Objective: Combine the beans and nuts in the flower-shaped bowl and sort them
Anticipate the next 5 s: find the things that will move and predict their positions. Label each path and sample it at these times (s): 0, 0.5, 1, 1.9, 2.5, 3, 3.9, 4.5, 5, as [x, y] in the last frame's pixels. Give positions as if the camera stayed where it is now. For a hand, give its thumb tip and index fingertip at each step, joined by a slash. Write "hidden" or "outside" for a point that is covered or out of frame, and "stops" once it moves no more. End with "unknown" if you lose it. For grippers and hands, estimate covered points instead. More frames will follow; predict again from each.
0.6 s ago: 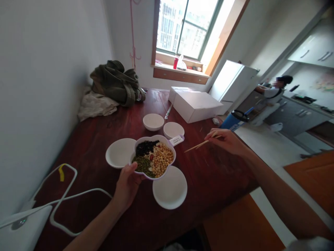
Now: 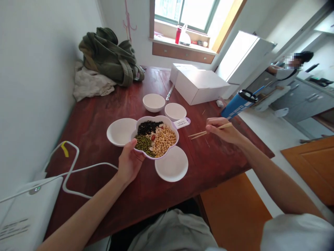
flower-shaped bowl of mixed beans and nuts: [155, 137] [156, 139] [156, 142] [158, 146] [161, 138] stops
pair of wooden chopsticks: [210, 131] [213, 128] [204, 129] [206, 149] [205, 149] [207, 142] [218, 124] [207, 130] [221, 124]
left hand: [137, 138]/[141, 136] [137, 138]/[141, 132] [133, 135]/[142, 133] [139, 133]/[146, 132] [147, 139]/[149, 133] stops
right hand: [205, 126]/[211, 134] [211, 116]/[213, 131] [221, 108]/[208, 127] [196, 143]/[194, 154] [189, 145]/[194, 148] [198, 124]/[197, 138] [228, 110]/[214, 127] [216, 115]/[206, 126] [230, 108]/[222, 123]

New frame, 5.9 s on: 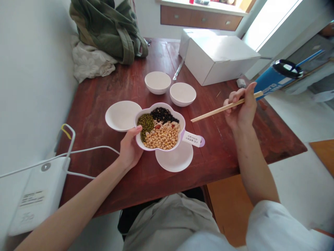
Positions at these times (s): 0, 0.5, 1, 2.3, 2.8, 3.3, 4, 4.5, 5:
pair of wooden chopsticks: [228, 107] [211, 119] [204, 124] [199, 126] [198, 128] [201, 125] stops
left hand: [143, 126]/[148, 117] [143, 125]/[149, 121] [146, 127]/[153, 126] [149, 128]/[155, 127] stops
right hand: [255, 81]/[235, 104] [244, 90]/[222, 114] [224, 113]/[208, 125] [220, 102]/[204, 123] [218, 101]/[206, 123] [219, 102]/[206, 122] [222, 98]/[209, 122] [218, 107]/[207, 125] [224, 100]/[210, 123]

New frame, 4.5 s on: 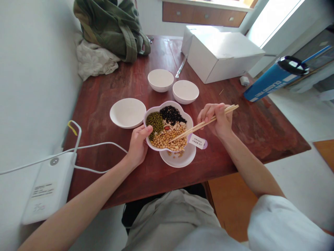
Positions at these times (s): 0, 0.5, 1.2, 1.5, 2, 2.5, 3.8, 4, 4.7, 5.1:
pair of wooden chopsticks: [205, 124] [205, 124] [206, 124] [209, 122] [209, 123] [209, 124] [211, 124] [211, 123] [209, 125] [209, 125]
right hand: [222, 103]/[210, 122] [228, 96]/[213, 119] [233, 98]/[213, 120] [231, 100]/[212, 121] [238, 101]/[214, 121] [235, 102]/[214, 124] [240, 103]/[215, 123] [232, 105]/[213, 125] [234, 106]/[211, 124] [233, 104]/[214, 125]

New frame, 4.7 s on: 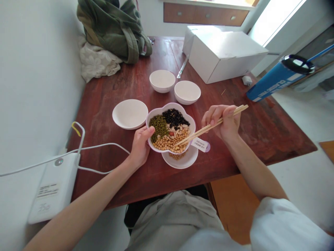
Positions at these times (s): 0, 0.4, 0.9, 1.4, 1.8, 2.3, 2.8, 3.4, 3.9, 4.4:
pair of wooden chopsticks: [211, 126] [212, 126] [211, 126] [215, 124] [214, 119] [205, 121] [208, 124] [210, 123] stops
right hand: [237, 107]/[214, 125] [236, 105]/[217, 126] [234, 104]/[214, 126] [240, 105]/[218, 125] [226, 101]/[214, 123] [227, 95]/[211, 118] [235, 98]/[215, 120] [236, 103]/[215, 122] [240, 105]/[213, 123] [242, 103]/[214, 123]

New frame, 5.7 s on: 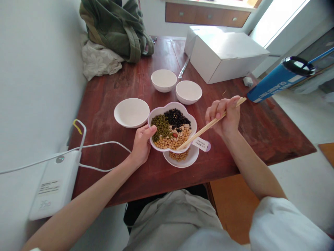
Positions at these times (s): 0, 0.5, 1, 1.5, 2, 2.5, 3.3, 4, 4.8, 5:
pair of wooden chopsticks: [212, 123] [213, 122] [209, 123] [203, 133] [204, 131] [211, 128] [216, 126] stops
right hand: [246, 99]/[218, 121] [249, 95]/[221, 118] [241, 102]/[217, 123] [229, 129]/[207, 134] [232, 125]/[209, 131] [238, 118]/[214, 129] [235, 118]/[214, 128] [233, 113]/[213, 126] stops

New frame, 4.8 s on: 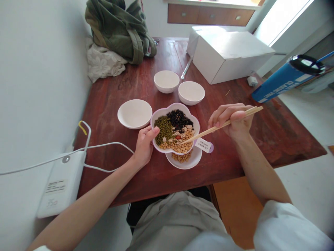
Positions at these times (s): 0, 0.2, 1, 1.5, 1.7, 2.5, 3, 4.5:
pair of wooden chopsticks: [222, 125] [221, 126] [214, 124] [215, 124] [214, 124] [215, 126] stops
right hand: [238, 114]/[217, 128] [237, 114]/[217, 128] [231, 105]/[214, 124] [236, 105]/[216, 124] [237, 105]/[216, 124] [240, 104]/[218, 124] [250, 105]/[220, 124] [249, 106]/[224, 125]

